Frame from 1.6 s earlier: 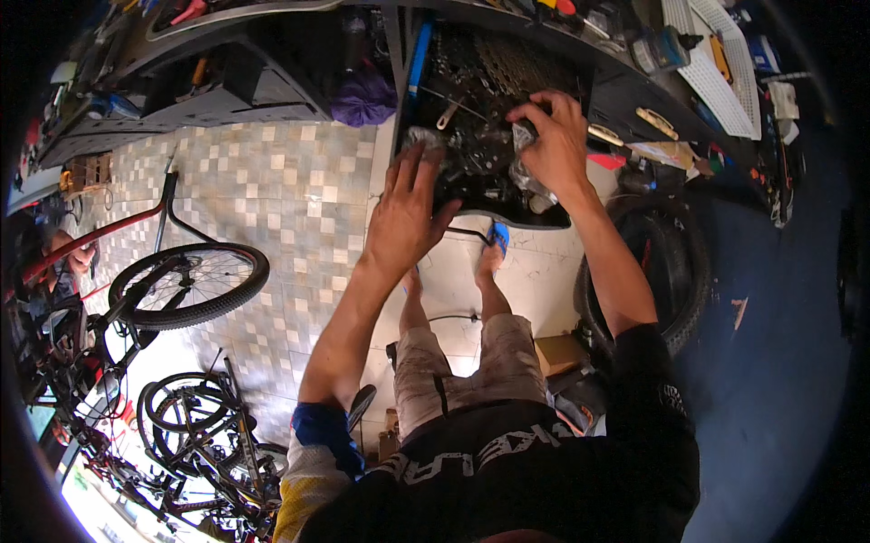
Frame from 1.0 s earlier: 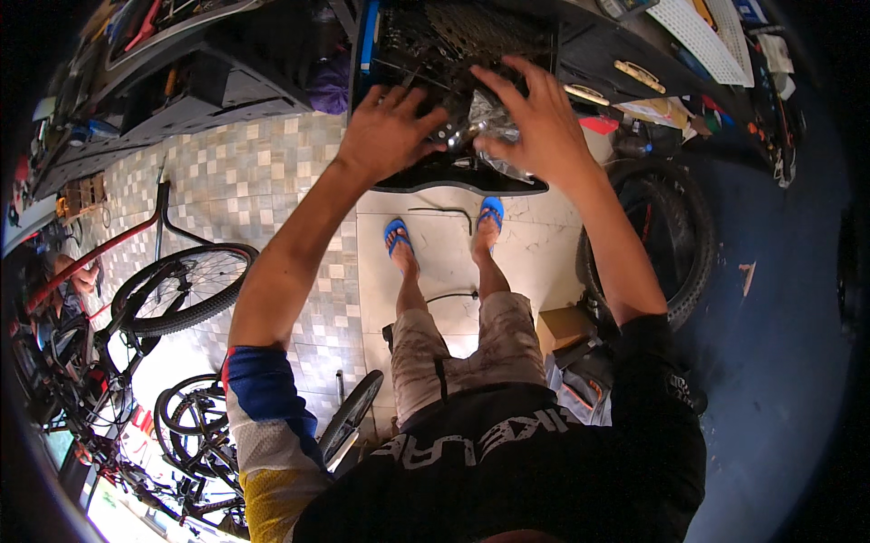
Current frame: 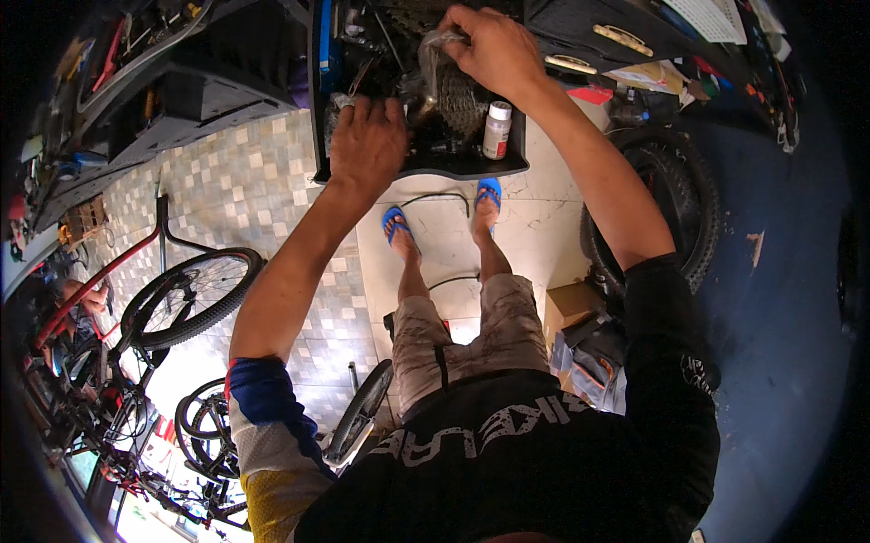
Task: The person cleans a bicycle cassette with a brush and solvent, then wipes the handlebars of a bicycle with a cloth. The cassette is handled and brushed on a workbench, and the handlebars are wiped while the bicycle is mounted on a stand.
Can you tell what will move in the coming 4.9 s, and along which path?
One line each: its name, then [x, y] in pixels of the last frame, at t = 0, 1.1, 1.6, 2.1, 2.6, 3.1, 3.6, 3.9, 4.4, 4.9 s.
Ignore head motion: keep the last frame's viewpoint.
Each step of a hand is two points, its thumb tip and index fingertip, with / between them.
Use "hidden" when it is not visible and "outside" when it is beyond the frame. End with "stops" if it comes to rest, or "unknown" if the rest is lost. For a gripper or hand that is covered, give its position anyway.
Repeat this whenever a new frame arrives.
small silver cassette: [458, 102] [455, 97] [362, 66] [363, 30] [343, 15] [365, 16] [351, 10] [379, 8] [358, 2] hidden
crumpled clear plastic bag: [432, 57] [392, 93] [392, 93] [392, 93] [392, 93] [399, 96] [405, 109] [418, 120] [400, 131] [339, 13]
left hand: [402, 136]/[391, 102] [455, 126]/[429, 81] [344, 65]/[313, 65] [339, 26]/[320, 31] [334, 9]/[315, 11] [343, 24]/[351, 22] [313, 23]/[319, 26] [363, 10]/[364, 18] outside/[323, 10] [376, 59]/[287, 5]
right hand: [447, 43]/[445, 27] [570, 62]/[563, 50] [559, 131]/[552, 121] [533, 141]/[527, 132] [524, 149]/[519, 137] [431, 135]/[431, 79] [426, 128]/[436, 117] [440, 140]/[451, 133] [426, 151]/[426, 121] outside

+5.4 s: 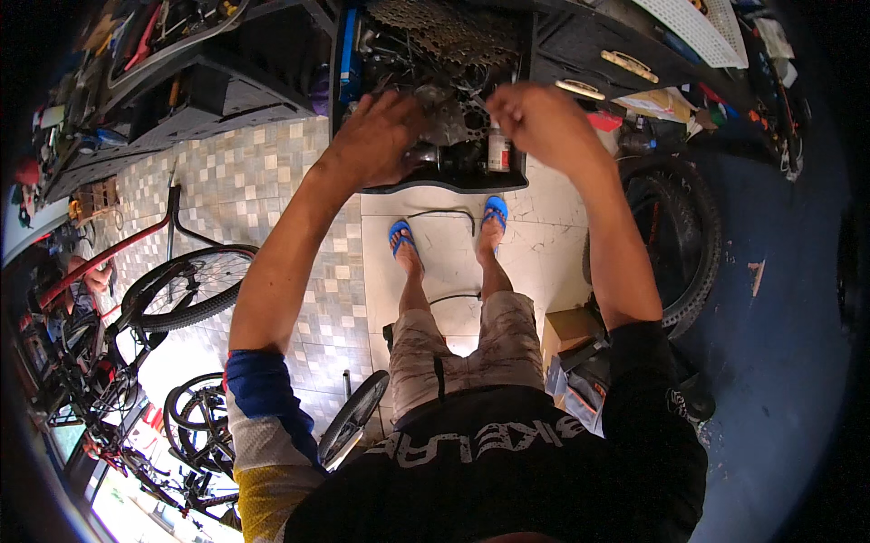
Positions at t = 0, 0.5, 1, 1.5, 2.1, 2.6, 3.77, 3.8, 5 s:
crumpled clear plastic bag: [435, 115] [409, 98] [389, 58] hidden hidden hidden hidden hidden hidden
shiny flared metal part: [427, 155] [427, 148] [400, 107] [384, 95] [381, 80] [385, 78] [373, 80] [371, 82] [380, 67]
left hand: [403, 152]/[427, 121] [406, 161]/[430, 114] [388, 114]/[389, 77] [392, 103]/[396, 55] [396, 95]/[389, 51] [399, 97]/[395, 50] [392, 93]/[370, 46] [392, 93]/[370, 47] [400, 96]/[378, 55]
right hand: [494, 116]/[493, 103] [493, 138]/[495, 129] [502, 177]/[510, 170] [440, 176]/[447, 166] [427, 161]/[410, 148] [415, 167]/[407, 143] [398, 158]/[403, 131] [397, 155]/[401, 131] [397, 178]/[426, 168]

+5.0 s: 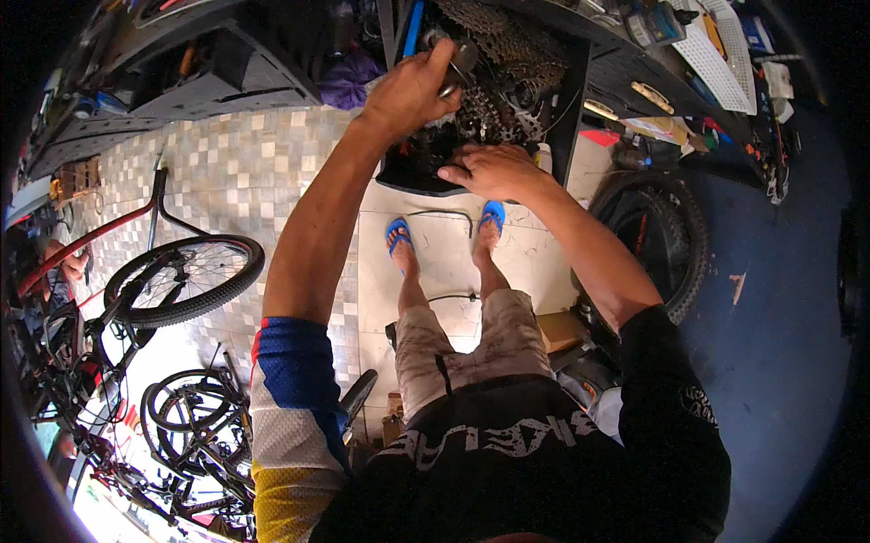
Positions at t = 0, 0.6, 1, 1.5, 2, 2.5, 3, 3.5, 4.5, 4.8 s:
crumpled clear plastic bag: hidden [454, 58] [472, 85] stops
shiny flared metal part: [458, 64] [460, 91] [473, 133] hidden hidden hidden hidden hidden hidden hidden
left hand: [459, 95]/[446, 51] [455, 110]/[460, 78] [465, 156]/[474, 138] [537, 123]/[552, 92] [534, 121]/[541, 107] [497, 152]/[509, 138] [486, 182]/[508, 156] [473, 205]/[494, 182] [552, 151]/[551, 116] [543, 147]/[523, 119]
right hand: [440, 175]/[460, 169] [469, 190]/[473, 162] [550, 196]/[570, 168] [540, 179]/[547, 182] [549, 175]/[554, 181] [541, 183]/[546, 181] stops

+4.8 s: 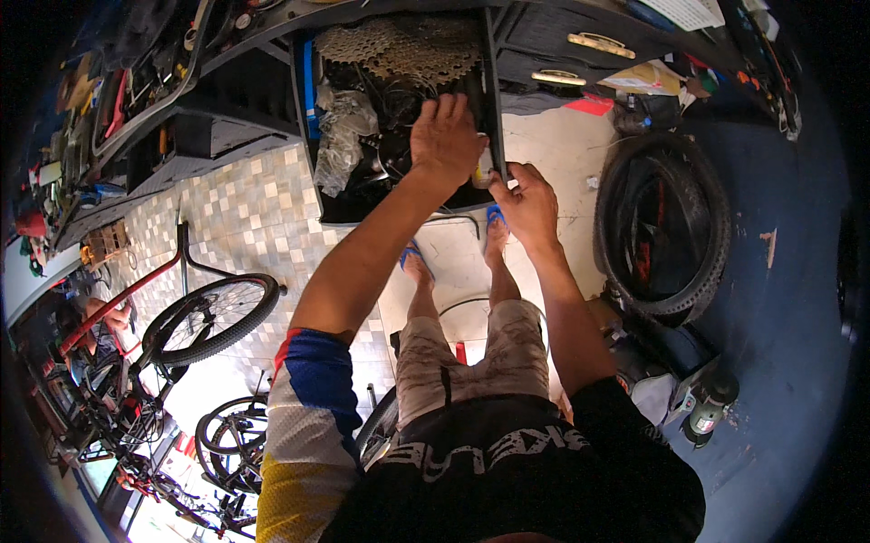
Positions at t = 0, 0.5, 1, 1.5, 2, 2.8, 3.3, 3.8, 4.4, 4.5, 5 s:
small silver cassette: [348, 43] [348, 43] [348, 43] [348, 43] [348, 43] [348, 43] [348, 43] [348, 43] [348, 43] [364, 86] [316, 137]
stack of large rusty cassettes: [424, 52] [424, 52] [424, 52] [424, 52] [424, 52] [424, 47] [407, 158] [398, 168] [393, 174] [393, 176] [381, 178]
large black cassette: hidden hidden hidden hidden hidden hidden hidden hidden [427, 69] [416, 57] [400, 83]
left hand: [484, 141]/[458, 117] [423, 191]/[415, 154] [425, 199]/[417, 164] [446, 197]/[426, 159] [447, 156]/[426, 151] [426, 84]/[450, 31] [365, 212]/[422, 155] [379, 216]/[419, 176] [395, 222]/[429, 181] [391, 225]/[428, 184] [387, 236]/[413, 199]
right hand: [493, 180]/[503, 172] [485, 180]/[493, 172] [491, 176]/[501, 171] [497, 173]/[506, 173] [491, 175]/[499, 171] [488, 177]/[499, 173] [489, 182]/[497, 176] [428, 74]/[398, 34] [431, 72]/[422, 56] [430, 84]/[424, 68] [433, 135]/[426, 115]

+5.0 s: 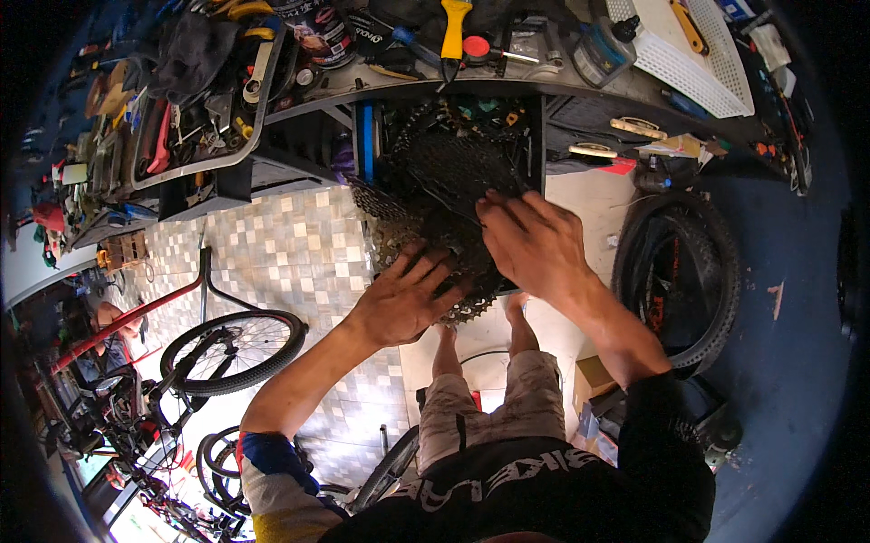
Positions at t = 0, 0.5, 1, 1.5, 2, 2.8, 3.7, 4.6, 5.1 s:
small silver cassette: [385, 204] [385, 204] [385, 204] [385, 204] [379, 215] [382, 225] stops
stack of large rusty cassettes: [438, 261] [453, 256] [455, 253] [456, 262] stops
large black cassette: [465, 174] [510, 162] [509, 167] [510, 169] [515, 169] [520, 193] [507, 203] [499, 206] [495, 206]
black and silver derailleur: hidden [425, 149] [425, 149] [425, 149] [425, 149] [446, 152] [404, 179] [397, 160] [387, 155]
left hand: [437, 312]/[464, 280] [456, 311]/[480, 275] [457, 313]/[482, 273] [447, 315]/[449, 258] [382, 252]/[387, 210] [444, 121]/[431, 125] [414, 220]/[399, 207] [376, 163]/[394, 179] [349, 154]/[373, 182]
right hand: [492, 228]/[488, 210] [540, 216]/[546, 213] [536, 230]/[545, 224] [541, 234]/[556, 189] [523, 230]/[545, 173] [512, 250]/[545, 211] [504, 250]/[531, 216] [497, 255]/[523, 219] [495, 255]/[522, 218]

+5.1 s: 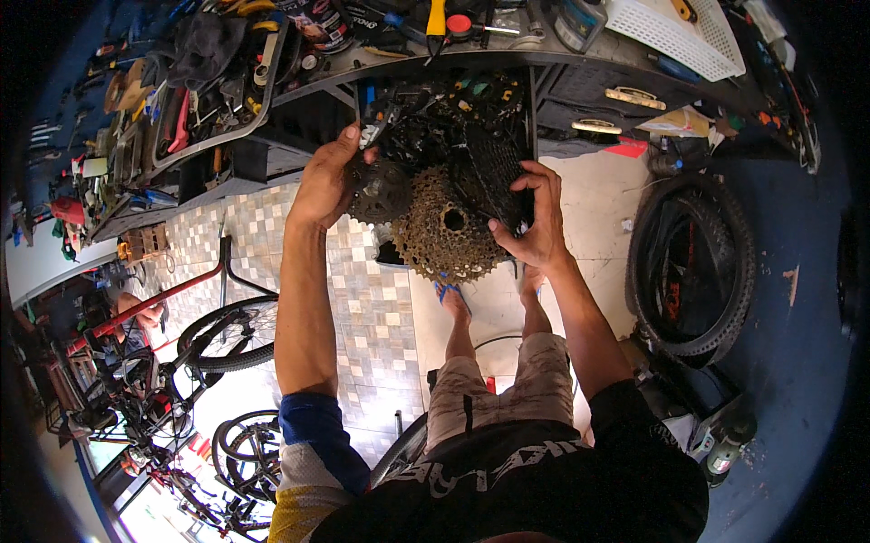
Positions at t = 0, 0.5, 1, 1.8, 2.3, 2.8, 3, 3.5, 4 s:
large black cassette: [492, 174] [490, 173] [489, 177] [480, 187] [480, 190] [480, 195] [481, 194] [486, 190] [487, 189]
black and silver derailleur: [382, 125] [394, 123] [442, 114] [439, 122] [417, 135] hidden hidden hidden hidden
gold chainring: hidden hidden hidden [488, 96] [488, 96] [484, 88] [445, 75] stops
left hand: [349, 126]/[372, 151] [360, 124]/[374, 156] [452, 120]/[439, 92] [426, 144]/[444, 99] [408, 144]/[417, 117] [481, 105]/[470, 92] [431, 86]/[428, 78] [416, 88]/[423, 74] [402, 94]/[423, 77]
right hand: [494, 221]/[518, 185] [495, 223]/[515, 187] [495, 226]/[516, 192] [496, 236]/[510, 210] [500, 244]/[509, 212] [494, 247]/[507, 213] [494, 247]/[505, 214] [503, 237]/[511, 211] [502, 238]/[510, 211]

